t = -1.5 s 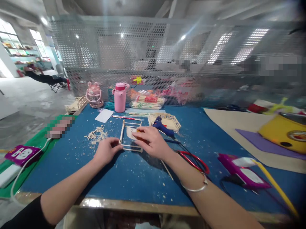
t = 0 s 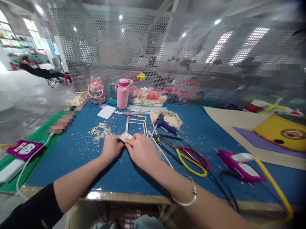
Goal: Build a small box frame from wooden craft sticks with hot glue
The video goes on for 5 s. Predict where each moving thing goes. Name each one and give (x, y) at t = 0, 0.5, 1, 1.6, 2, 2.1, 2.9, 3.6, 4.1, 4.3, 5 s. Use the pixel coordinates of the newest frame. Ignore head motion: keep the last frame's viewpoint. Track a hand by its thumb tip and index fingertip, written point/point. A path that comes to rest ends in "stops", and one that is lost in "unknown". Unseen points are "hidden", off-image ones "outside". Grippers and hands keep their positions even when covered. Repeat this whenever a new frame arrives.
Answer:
flat white and orange strip: (129, 137) (126, 135) (124, 136) (124, 136) (125, 136) (125, 136) (124, 134) (124, 136) (147, 124) (147, 124) (143, 131)
left hand: (123, 141)/(126, 142) (122, 141)/(124, 144) (120, 142)/(124, 144) (124, 141)/(127, 140) (124, 141)/(125, 143) (124, 141)/(126, 141) (123, 139)/(124, 141) (123, 139)/(124, 140) (131, 147)/(128, 139) (131, 142)/(132, 138) (133, 145)/(129, 142)
right hand: (126, 140)/(124, 140) (125, 141)/(123, 139) (122, 144)/(123, 140) (121, 146)/(123, 139) (130, 150)/(125, 137) (130, 149)/(125, 136) (130, 142)/(125, 134) (129, 144)/(124, 135) (149, 128)/(143, 116) (150, 129)/(144, 121) (145, 135)/(137, 127)

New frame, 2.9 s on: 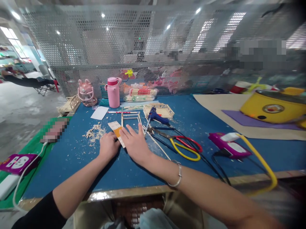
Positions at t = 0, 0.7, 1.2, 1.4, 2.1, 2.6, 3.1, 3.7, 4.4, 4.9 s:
flat white and orange strip: (119, 132) (119, 134) (139, 119) (139, 119) (136, 127) (124, 135) (124, 132) (132, 126) (140, 130) (128, 134)
left hand: (120, 138)/(121, 140) (119, 138)/(120, 139) (127, 144)/(124, 137) (127, 140)/(127, 135) (129, 142)/(125, 140) (125, 141)/(127, 143) (125, 140)/(126, 143) (130, 137)/(125, 124) (127, 136)/(125, 135) (125, 141)/(127, 142)
right hand: (126, 139)/(120, 133) (125, 141)/(119, 133) (142, 123)/(135, 113) (143, 124)/(137, 117) (139, 130)/(130, 123) (130, 141)/(122, 135) (130, 140)/(122, 132) (139, 133)/(131, 131) (134, 138)/(139, 134) (123, 144)/(123, 136)

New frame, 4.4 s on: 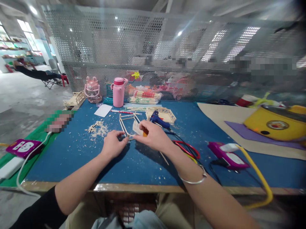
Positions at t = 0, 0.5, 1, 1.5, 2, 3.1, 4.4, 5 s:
wooden stick box frame: (131, 125) (132, 125) (133, 125) (131, 124) (132, 125) (131, 124) (126, 126) (124, 128)
flat white and orange strip: (141, 130) (128, 132) (130, 132) (126, 128) (129, 131) (126, 129) (183, 131) (182, 135)
left hand: (128, 135)/(126, 133) (125, 139)/(127, 141) (126, 139)/(127, 141) (127, 138)/(127, 140) (129, 138)/(129, 139) (129, 137)/(129, 139) (108, 130)/(110, 128) (117, 121)/(114, 110)
right hand: (134, 137)/(140, 133) (123, 142)/(124, 135) (126, 138)/(123, 136) (127, 136)/(124, 134) (129, 135)/(126, 137) (130, 135)/(126, 135) (158, 127)/(158, 126) (158, 131)/(160, 130)

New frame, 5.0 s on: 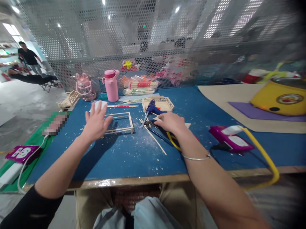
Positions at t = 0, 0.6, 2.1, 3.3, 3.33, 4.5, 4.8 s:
flat white and orange strip: (176, 123) (170, 126) stops
left hand: (109, 116)/(106, 106) (98, 116)/(98, 120) (103, 119)/(102, 118) (96, 112)/(96, 109) (96, 112)/(97, 111) (96, 117)/(97, 111) (133, 139)/(135, 125)
right hand: (155, 122)/(158, 120) (130, 134)/(134, 130) (135, 125)/(133, 117) (154, 104)/(150, 102) (152, 106)/(149, 105) (151, 116)/(143, 113) (148, 116)/(141, 115)

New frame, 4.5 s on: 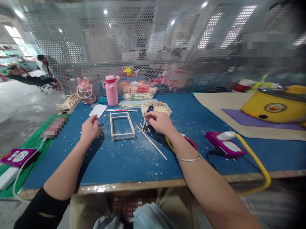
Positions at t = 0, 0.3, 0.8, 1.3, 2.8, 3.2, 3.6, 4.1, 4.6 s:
left hand: (96, 120)/(97, 115) (133, 143)/(135, 129) (120, 135)/(112, 123) (116, 140)/(113, 143) (107, 132)/(104, 139) (109, 130)/(104, 137) (109, 128)/(104, 136) (107, 123)/(107, 131) (110, 131)/(105, 138)
right hand: (150, 121)/(143, 117) (147, 120)/(141, 120) (140, 138)/(138, 140) (136, 139)/(136, 141) (136, 133)/(138, 132) (134, 128)/(141, 133) (134, 124)/(143, 133) (136, 120)/(141, 130) (145, 124)/(147, 126)

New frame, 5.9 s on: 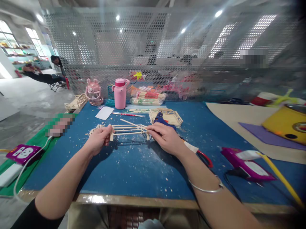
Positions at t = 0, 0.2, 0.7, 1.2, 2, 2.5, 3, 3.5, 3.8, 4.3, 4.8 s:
long thin wooden stick: (138, 125) (136, 126) (137, 122) (132, 126) (133, 125) (134, 128) (133, 126) (140, 122) (140, 142) (141, 153) (141, 153)
left hand: (114, 124)/(113, 133) (114, 124)/(113, 133) (116, 124)/(115, 127) (114, 126)/(116, 125) (116, 127)/(117, 128) (117, 127)/(116, 130) (115, 127)/(115, 128) (112, 127)/(110, 126) (107, 129)/(106, 128) (111, 123)/(109, 115) (123, 127)/(119, 120)
right hand: (149, 130)/(144, 132) (152, 128)/(146, 130) (151, 127)/(147, 128) (150, 129)/(144, 131) (150, 130)/(143, 130) (151, 132)/(149, 131) (151, 130)/(148, 131) (155, 126)/(150, 126) (156, 139)/(153, 140) (152, 125)/(146, 119) (131, 127)/(134, 118)

